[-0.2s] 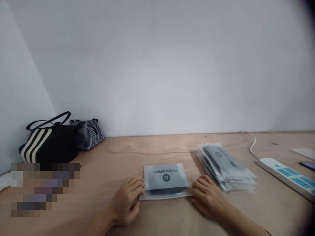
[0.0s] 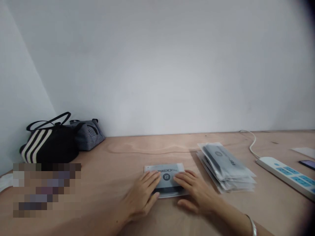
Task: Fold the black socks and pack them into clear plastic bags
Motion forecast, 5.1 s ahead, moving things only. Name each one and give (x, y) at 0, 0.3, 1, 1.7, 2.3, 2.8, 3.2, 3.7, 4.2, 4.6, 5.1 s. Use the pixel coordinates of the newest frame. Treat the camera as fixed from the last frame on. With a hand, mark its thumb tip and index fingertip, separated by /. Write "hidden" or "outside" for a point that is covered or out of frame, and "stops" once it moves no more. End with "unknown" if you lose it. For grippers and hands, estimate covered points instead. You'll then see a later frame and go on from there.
frosted plastic zip bag: (166, 180) (164, 180) (171, 164) (225, 154) (225, 154) (224, 154) (218, 152) (148, 192) (140, 195) stops
black fabric garment: (166, 182) (164, 182) (171, 164) hidden hidden hidden hidden (149, 193) hidden hidden hidden
left hand: (156, 195)/(163, 180) (164, 195)/(163, 174) (148, 178)/(144, 163) (156, 184)/(153, 172) (160, 187)/(156, 173) (160, 187)/(155, 173) (158, 184)/(155, 172) (148, 174)/(150, 167) (156, 185)/(157, 171) (153, 182)/(155, 170) (153, 183)/(155, 171)
right hand: (181, 204)/(173, 181) (171, 207)/(164, 175) (185, 177)/(167, 165) (170, 185)/(169, 169) (167, 190)/(168, 174) (211, 153)/(209, 147) (209, 155)/(207, 148) (176, 184)/(164, 171) (165, 171)/(164, 171) (160, 164)/(160, 166) (160, 181)/(156, 182)

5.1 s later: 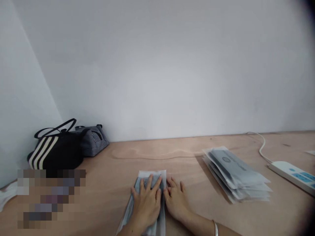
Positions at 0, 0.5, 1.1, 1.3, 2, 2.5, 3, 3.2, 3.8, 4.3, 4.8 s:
frosted plastic zip bag: (147, 203) (146, 203) (146, 204) (145, 204) (142, 200) (143, 201) (144, 200) (142, 196) (143, 198) (109, 200) (100, 201)
black fabric garment: hidden hidden hidden hidden (145, 199) (145, 200) (147, 200) (148, 194) (184, 179) (191, 170) (192, 169)
right hand: (166, 189)/(161, 189) (165, 209)/(160, 213) (164, 224)/(161, 234) (169, 194)/(167, 199) (156, 233)/outside (158, 224)/(158, 234) (162, 184)/(161, 184) (153, 181)/(157, 178) (187, 172)/(190, 161) (181, 175)/(181, 166) (201, 170)/(198, 162)

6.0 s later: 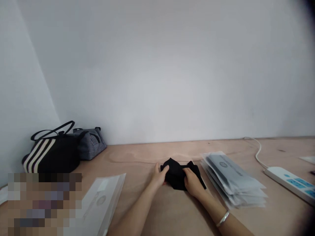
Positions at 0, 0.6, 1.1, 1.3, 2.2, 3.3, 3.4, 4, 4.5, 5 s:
black fabric garment: (181, 175) (177, 175) (167, 176) (167, 178) (168, 190) (167, 199) (167, 198) (178, 200) stops
frosted plastic zip bag: (230, 172) (230, 172) (230, 172) (230, 172) (230, 172) (230, 172) (230, 172) (230, 172) (230, 173) (198, 187)
right hand: (188, 177)/(181, 171) (180, 179)/(177, 171) (178, 179)/(176, 170) (182, 173)/(179, 167) (209, 212)/(196, 208) unknown

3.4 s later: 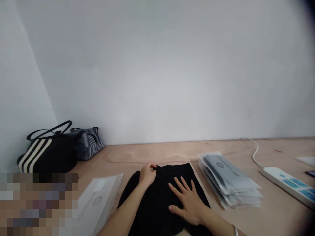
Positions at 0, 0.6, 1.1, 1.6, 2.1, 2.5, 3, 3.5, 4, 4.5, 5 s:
black fabric garment: (162, 198) (172, 200) stops
frosted plastic zip bag: (226, 172) (226, 172) (227, 173) (194, 188) (151, 208) (151, 206) (152, 206) (151, 207) (150, 208) (151, 208) (151, 205)
left hand: (154, 171)/(156, 167) (162, 207)/(161, 186) unknown
right hand: (172, 209)/(169, 184) (173, 208)/(170, 185) (207, 165)/(205, 156) unknown

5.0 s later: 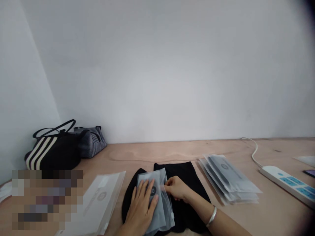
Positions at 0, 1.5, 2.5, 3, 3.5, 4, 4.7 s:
frosted plastic zip bag: (154, 200) (100, 198) (102, 203) stops
black fabric garment: (154, 199) (187, 180) (186, 181) (166, 182) (176, 182) (165, 183) (167, 194)
left hand: (154, 197)/(154, 182) (90, 191)/(90, 181) (164, 208)/(159, 188) (162, 208)/(151, 186) (175, 204)/(178, 186) (152, 187)/(143, 173) (152, 170)/(151, 165)
right hand: (162, 189)/(164, 192) (174, 187)/(174, 174) (194, 173)/(192, 170) (167, 170)/(162, 166) (181, 178)/(178, 171) (181, 179)/(178, 170) (186, 169)/(179, 166)

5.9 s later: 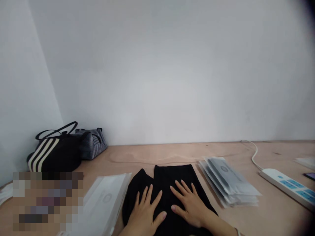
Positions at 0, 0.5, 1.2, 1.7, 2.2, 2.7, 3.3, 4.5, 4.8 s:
frosted plastic zip bag: (229, 176) (230, 175) (155, 201) (155, 202) (150, 205) (149, 206) stops
black fabric garment: hidden hidden (154, 201) (154, 203) (148, 206) (149, 206) (148, 209) (153, 207) hidden
right hand: (173, 210)/(170, 189) (211, 167)/(211, 161) (177, 198)/(164, 193) (175, 194)/(176, 179) (173, 194)/(175, 180) (164, 178)/(164, 185) (168, 216)/(169, 222) (162, 197)/(160, 195) unknown

